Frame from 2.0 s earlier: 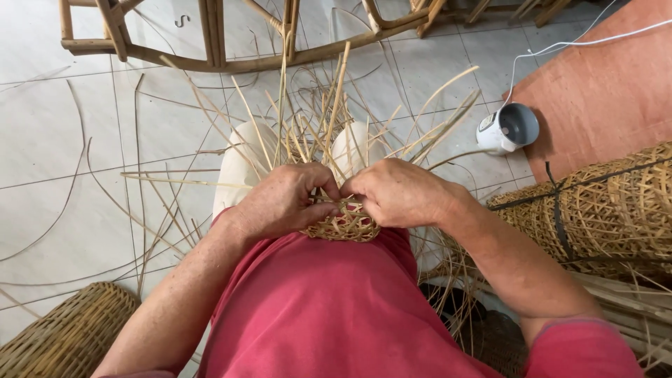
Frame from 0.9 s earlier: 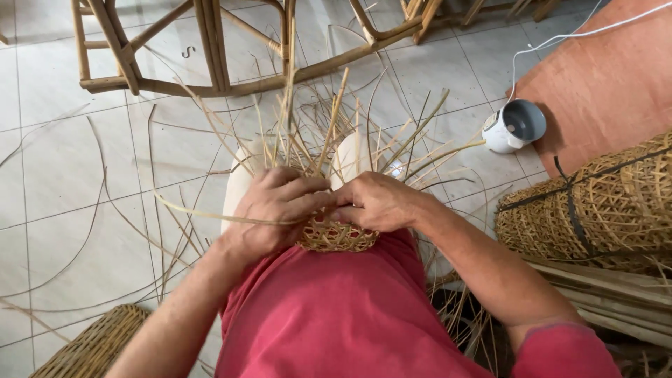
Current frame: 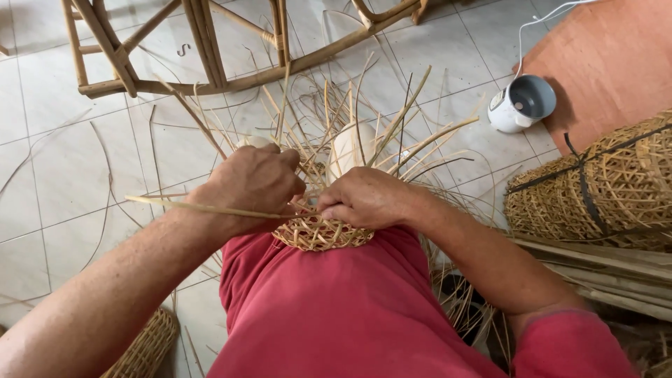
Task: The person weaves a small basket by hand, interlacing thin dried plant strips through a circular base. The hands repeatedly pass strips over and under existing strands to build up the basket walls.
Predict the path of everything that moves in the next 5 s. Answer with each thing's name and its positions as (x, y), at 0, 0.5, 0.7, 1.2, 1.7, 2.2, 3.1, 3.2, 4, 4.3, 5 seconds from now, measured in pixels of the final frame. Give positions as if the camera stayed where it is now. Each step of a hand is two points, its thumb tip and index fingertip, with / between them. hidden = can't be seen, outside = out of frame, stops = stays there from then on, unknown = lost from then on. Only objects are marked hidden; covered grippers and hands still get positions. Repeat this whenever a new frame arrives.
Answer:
left hand: (292, 203)/(285, 197) (295, 199)/(299, 195) (285, 166)/(278, 169) (224, 268)/(220, 257) (200, 294)/(204, 289) (250, 184)/(193, 175) (318, 212)/(306, 219) (314, 208)/(307, 218) (316, 208)/(312, 217) (320, 207)/(321, 211) (325, 212)/(324, 205)
right hand: (321, 212)/(315, 213) (331, 207)/(323, 208) (329, 214)/(324, 212) (332, 215)/(319, 208) (334, 213)/(325, 214) (336, 217)/(345, 223) (326, 213)/(339, 213) (327, 212)/(339, 213) (329, 214)/(339, 211) (330, 209)/(338, 213) (330, 203)/(353, 219)

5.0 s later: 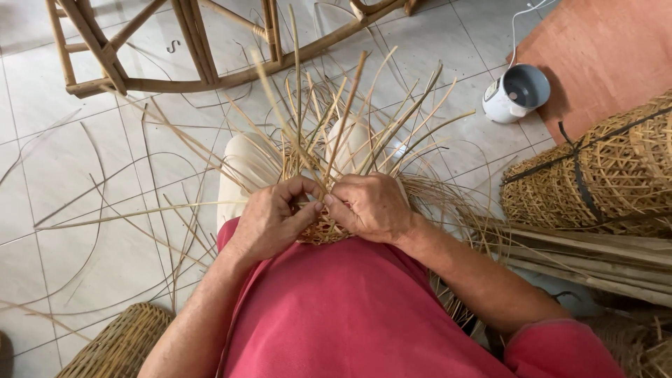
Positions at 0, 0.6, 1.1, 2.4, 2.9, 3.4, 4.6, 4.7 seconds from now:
left hand: (320, 208)/(319, 200) (320, 207)/(323, 205) (320, 223)/(323, 210) (314, 214)/(313, 198) (272, 244)/(270, 220) (296, 195)/(310, 195) (299, 222)/(300, 216) (300, 237)/(298, 228)
right hand: (325, 199)/(348, 214) (330, 195)/(336, 207) (331, 186)/(328, 193) (333, 205)/(331, 210) (329, 211)/(326, 212) (326, 204)/(328, 206) (325, 208)/(321, 211) (322, 213)/(326, 216)

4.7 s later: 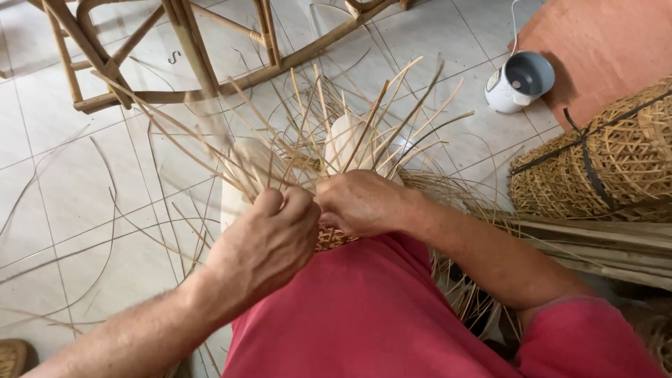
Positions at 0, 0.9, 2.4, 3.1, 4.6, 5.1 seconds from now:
small partly woven basket: (331, 225) (317, 214) (327, 216) (328, 222) (335, 220) (339, 218)
left hand: (296, 238)/(295, 229) (253, 201)/(256, 212) (318, 207)/(319, 209) (322, 214)/(320, 212) (321, 210)/(328, 200) (322, 212)/(326, 203)
right hand: (319, 212)/(323, 215) (329, 211)/(327, 215) (332, 216)/(339, 212) (325, 223)/(338, 218) (336, 204)/(356, 215) (333, 197)/(353, 212)

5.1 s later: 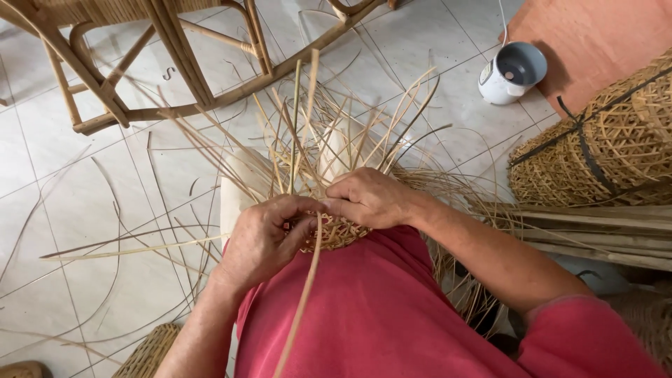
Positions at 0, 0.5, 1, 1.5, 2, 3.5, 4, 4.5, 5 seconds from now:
left hand: (315, 218)/(318, 210) (316, 235)/(315, 214) (315, 237)/(319, 219) (311, 236)/(321, 213) stops
right hand: (326, 203)/(347, 216) (331, 212)/(333, 214) (331, 210)/(332, 215) (328, 213)/(335, 214) (338, 230)/(338, 210) (334, 237)/(335, 201) (356, 220)/(354, 193) (357, 202)/(358, 196) (348, 203)/(346, 195)

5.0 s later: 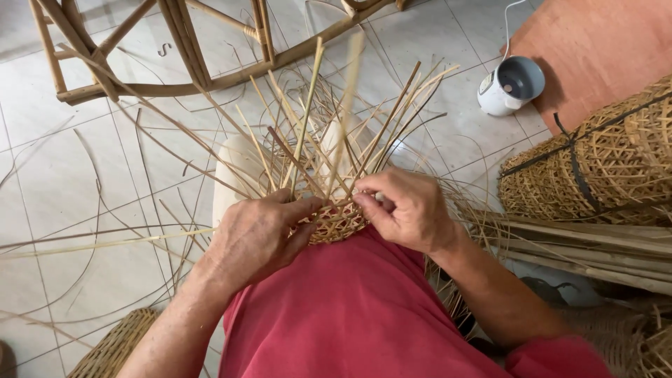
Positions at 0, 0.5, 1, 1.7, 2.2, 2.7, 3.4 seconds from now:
small partly woven basket: (332, 215) (330, 216) (329, 216) (325, 219) (322, 218) (314, 218) (314, 219)
left hand: (314, 223)/(324, 206) (310, 229)/(319, 210) (311, 228)/(319, 208) (308, 226)/(315, 210) (308, 224)/(308, 208) (300, 226)/(297, 196) (294, 196)/(308, 192)
right hand: (353, 198)/(351, 190) (334, 180)/(332, 182) (344, 201)/(332, 195) (328, 198)/(306, 192) (328, 194)/(305, 192) (311, 208)/(313, 211) (310, 205)/(316, 208)

